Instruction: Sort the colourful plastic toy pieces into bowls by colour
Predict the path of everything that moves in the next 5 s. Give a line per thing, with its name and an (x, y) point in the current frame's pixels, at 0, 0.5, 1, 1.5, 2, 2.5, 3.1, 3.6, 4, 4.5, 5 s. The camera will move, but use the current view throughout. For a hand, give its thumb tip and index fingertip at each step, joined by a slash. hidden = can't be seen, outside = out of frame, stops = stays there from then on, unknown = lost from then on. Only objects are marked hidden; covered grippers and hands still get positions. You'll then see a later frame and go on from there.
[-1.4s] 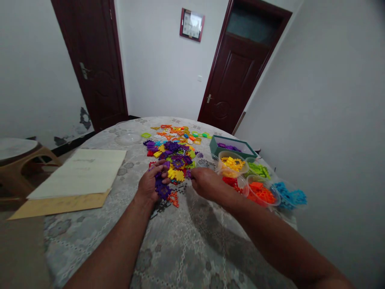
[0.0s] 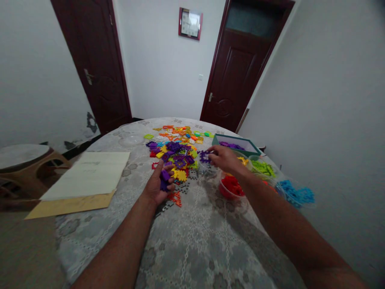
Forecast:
bunch of dark purple toothed pieces: (164, 181) (171, 183) (172, 189) (172, 185) (180, 184) (197, 181) hidden hidden hidden hidden hidden
small purple tile: (165, 174) (169, 168) (194, 156) (215, 145) hidden hidden hidden hidden hidden hidden hidden
left hand: (165, 161)/(172, 167) (166, 163)/(181, 169) (177, 167)/(182, 175) (173, 184)/(182, 167) (187, 179)/(187, 170) (177, 166)/(176, 169) (166, 165)/(163, 166) (177, 200)/(167, 177) (180, 191)/(172, 171) (190, 184)/(182, 167) (188, 185)/(183, 173)
right hand: (212, 156)/(207, 153) (202, 158)/(197, 150) (176, 187)/(173, 181) (218, 145)/(216, 143) (185, 187)/(182, 176) (202, 178)/(195, 176) (194, 229)/(185, 222) (189, 229)/(182, 226) stops

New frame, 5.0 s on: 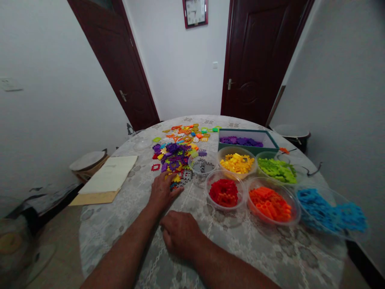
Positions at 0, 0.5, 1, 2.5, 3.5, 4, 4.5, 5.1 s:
orange triangle piece: hidden hidden hidden hidden (168, 183) hidden hidden (171, 196)
grey lattice piece: hidden hidden hidden hidden (168, 193) (172, 199) (170, 206) (190, 171)
yellow gear piece: hidden hidden hidden (175, 188) hidden hidden hidden (178, 177)
blue frame piece: hidden (175, 187) (176, 184) (171, 193) (166, 180) hidden hidden (176, 184)
left hand: (181, 188)/(177, 176) (178, 188)/(176, 176) (173, 186)/(175, 175) (173, 193)/(175, 186) (171, 175)/(170, 178) unknown
right hand: (166, 234)/(162, 231) (169, 233)/(162, 231) (169, 232)/(162, 229) (183, 216)/(177, 214) (180, 210)/(178, 193) (176, 212)/(174, 208) (177, 213)/(173, 207) (194, 176)/(192, 172)

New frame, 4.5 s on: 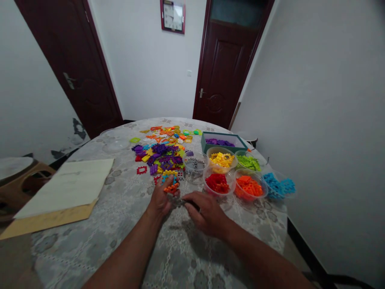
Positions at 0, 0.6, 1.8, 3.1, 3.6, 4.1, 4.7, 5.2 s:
orange triangle piece: hidden (175, 193) (178, 196) (178, 197) (181, 202) (182, 204) (183, 197) (183, 198)
grey lattice piece: (179, 201) (191, 168) hidden hidden hidden hidden hidden hidden
yellow gear piece: hidden (177, 175) (211, 164) hidden hidden hidden hidden hidden
blue frame piece: hidden (177, 181) (180, 183) (285, 173) hidden hidden hidden hidden
yellow square tile: hidden hidden (179, 188) (186, 185) (191, 189) (194, 189) (226, 159) hidden
right hand: (188, 205)/(182, 202) (196, 172)/(192, 169) (211, 162)/(208, 159) (292, 175)/(289, 171) (234, 194)/(228, 188) (199, 195)/(195, 188) (231, 162)/(228, 158) (187, 201)/(181, 193)

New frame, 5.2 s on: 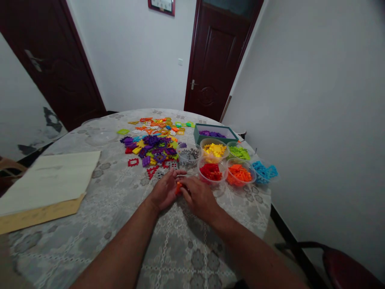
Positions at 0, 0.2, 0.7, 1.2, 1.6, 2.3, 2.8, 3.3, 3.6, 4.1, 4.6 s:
orange triangle piece: (179, 187) (189, 179) (229, 168) (244, 162) hidden hidden hidden hidden hidden hidden hidden
left hand: (175, 169)/(185, 173) (174, 168)/(184, 172) (171, 167)/(179, 171) (172, 167)/(179, 171) (164, 167)/(164, 167) (152, 159)/(148, 152) (171, 163)/(156, 148) (168, 160)/(158, 153) (167, 158)/(156, 152) (165, 159)/(156, 153) (163, 162)/(156, 155)
right hand: (182, 189)/(176, 183) (195, 180)/(192, 171) (233, 166)/(232, 161) (250, 161)/(250, 157) (242, 168)/(236, 165) (166, 200)/(159, 195) (168, 200)/(161, 198) (169, 200)/(160, 197) (167, 201)/(159, 197) (165, 200)/(160, 198) (168, 200)/(161, 198)

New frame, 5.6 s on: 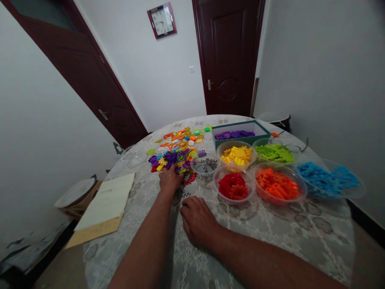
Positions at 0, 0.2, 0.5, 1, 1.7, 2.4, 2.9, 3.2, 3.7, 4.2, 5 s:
lime green gear piece: hidden hidden hidden (180, 186) (172, 191) (190, 194) (202, 179) (253, 154) hidden hidden hidden
grey gear piece: hidden hidden hidden hidden hidden hidden (181, 191) (181, 188) (183, 190) (186, 196) (237, 181)
bunch of purple gear pieces: hidden hidden hidden hidden (178, 205) (181, 210) (182, 204) (183, 202) (185, 203) (187, 211) (186, 205)
left hand: (182, 173)/(176, 166) (183, 172)/(176, 166) (178, 177)/(176, 170) (173, 190)/(177, 184) (181, 200)/(182, 192) (185, 201)/(186, 195) (182, 193)/(184, 193) (183, 191)/(184, 190) (186, 193)/(186, 191) (189, 198)/(191, 199) (193, 202)/(194, 196)
right hand: (185, 219)/(181, 216) (185, 219)/(181, 216) (184, 220)/(181, 216) (184, 218)/(182, 216) (193, 203)/(187, 197) (192, 197)/(191, 192) (206, 182)/(209, 185) (257, 156)/(253, 153) (287, 143)/(277, 140) (210, 207)/(201, 197) (230, 184)/(227, 181)

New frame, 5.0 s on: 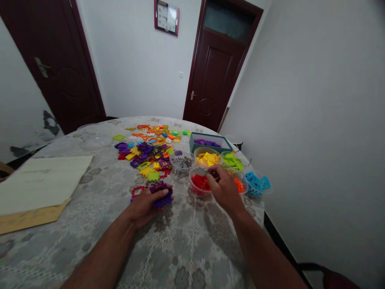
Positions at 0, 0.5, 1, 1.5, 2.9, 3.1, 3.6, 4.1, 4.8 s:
bunch of purple gear pieces: (161, 194) (161, 196) (158, 195) (164, 189) (163, 187) (165, 190) hidden hidden hidden
flat purple toothed piece: hidden hidden (160, 200) (213, 136) hidden hidden hidden hidden hidden
left hand: (170, 192)/(169, 187) (168, 191)/(168, 187) (167, 189)/(168, 184) (169, 189)/(166, 177) (170, 191)/(170, 179) (171, 197)/(173, 180) (153, 187)/(154, 176) (155, 200)/(141, 179) (147, 196)/(150, 177)
right hand: (208, 176)/(205, 174) (197, 159)/(193, 154) (167, 206)/(161, 204) (216, 141)/(213, 138) (207, 151)/(204, 146) (179, 191)/(171, 182) (198, 157)/(194, 153) (165, 186)/(158, 179) (153, 191)/(147, 186)

